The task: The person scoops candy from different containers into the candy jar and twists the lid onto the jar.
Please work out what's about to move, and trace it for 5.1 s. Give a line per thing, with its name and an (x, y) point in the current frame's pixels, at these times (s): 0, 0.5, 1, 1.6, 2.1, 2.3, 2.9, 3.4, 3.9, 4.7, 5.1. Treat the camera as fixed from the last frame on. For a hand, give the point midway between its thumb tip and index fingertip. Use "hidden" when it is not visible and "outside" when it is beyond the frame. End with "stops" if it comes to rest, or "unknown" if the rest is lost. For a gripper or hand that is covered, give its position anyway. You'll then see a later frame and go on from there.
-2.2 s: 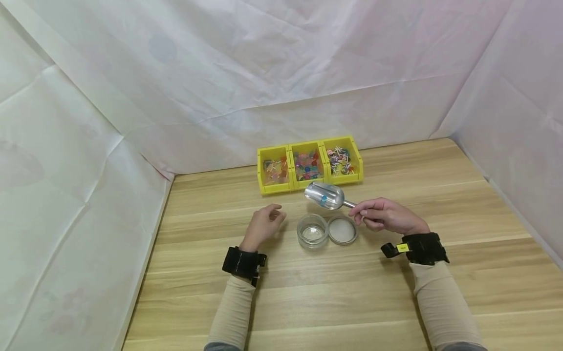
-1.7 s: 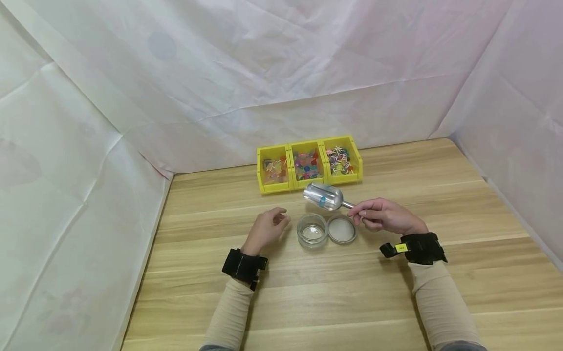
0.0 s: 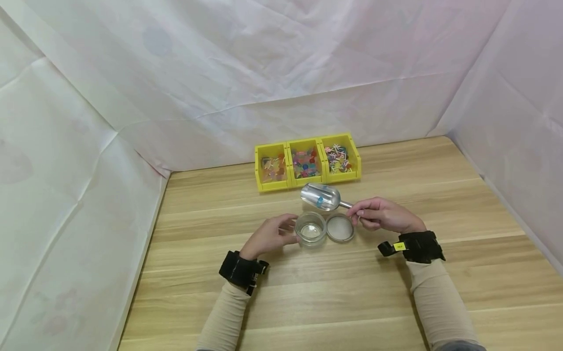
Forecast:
blue lollipop candy: (320, 201) (319, 202) (317, 203) (317, 203) (317, 205) (316, 206) (317, 208) stops
left hand: (302, 230) (308, 230) (311, 228) stops

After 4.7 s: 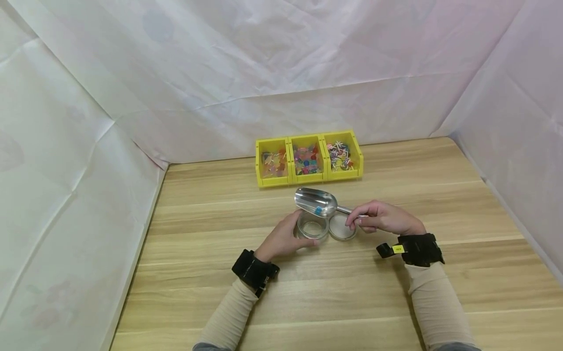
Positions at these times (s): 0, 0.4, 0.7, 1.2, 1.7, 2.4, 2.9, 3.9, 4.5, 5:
blue lollipop candy: (318, 211) (318, 211) (318, 212) (317, 213) (318, 214) (317, 215) (318, 215) (319, 214) (319, 214) (313, 224)

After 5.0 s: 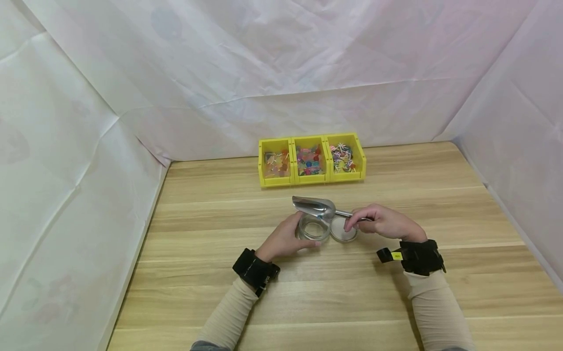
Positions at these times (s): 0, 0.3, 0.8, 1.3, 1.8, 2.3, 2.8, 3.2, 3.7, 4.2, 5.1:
left hand: (318, 225) (319, 226) (319, 227) (319, 226) (319, 227) (320, 228) (320, 227) (320, 227) (316, 223) (306, 225) (287, 212)

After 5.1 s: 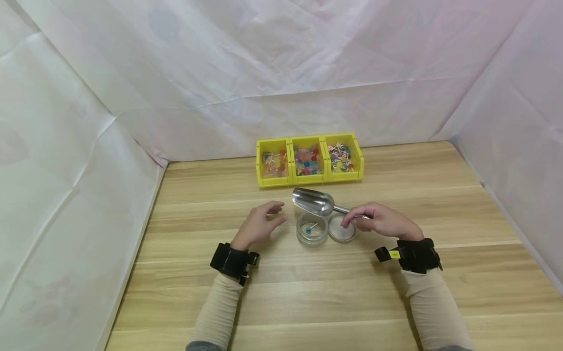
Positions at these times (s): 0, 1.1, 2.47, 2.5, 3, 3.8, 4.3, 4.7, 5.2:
metal scoop: (318, 203) (319, 203) (318, 203) (318, 203) (319, 203) (317, 202) (318, 197) (318, 191) (322, 176)
left hand: (285, 212) (265, 199) (258, 178) (258, 178) (259, 181) stops
right hand: (351, 224) (350, 225) (349, 226) (349, 226) (348, 225) (345, 223) (343, 218) (343, 213) (341, 198)

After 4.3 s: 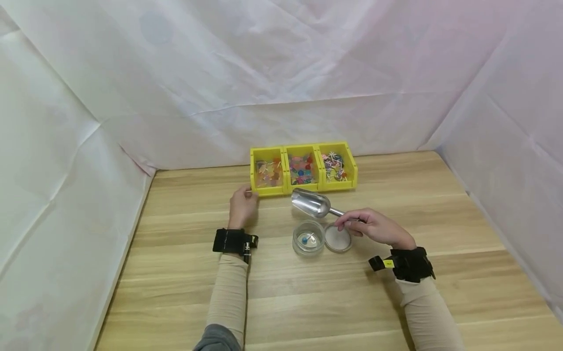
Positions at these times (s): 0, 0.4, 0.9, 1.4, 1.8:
metal scoop: (316, 205) (316, 199) (320, 183) (317, 174) (314, 171)
right hand: (342, 226) (342, 221) (339, 206) (331, 193) (328, 190)

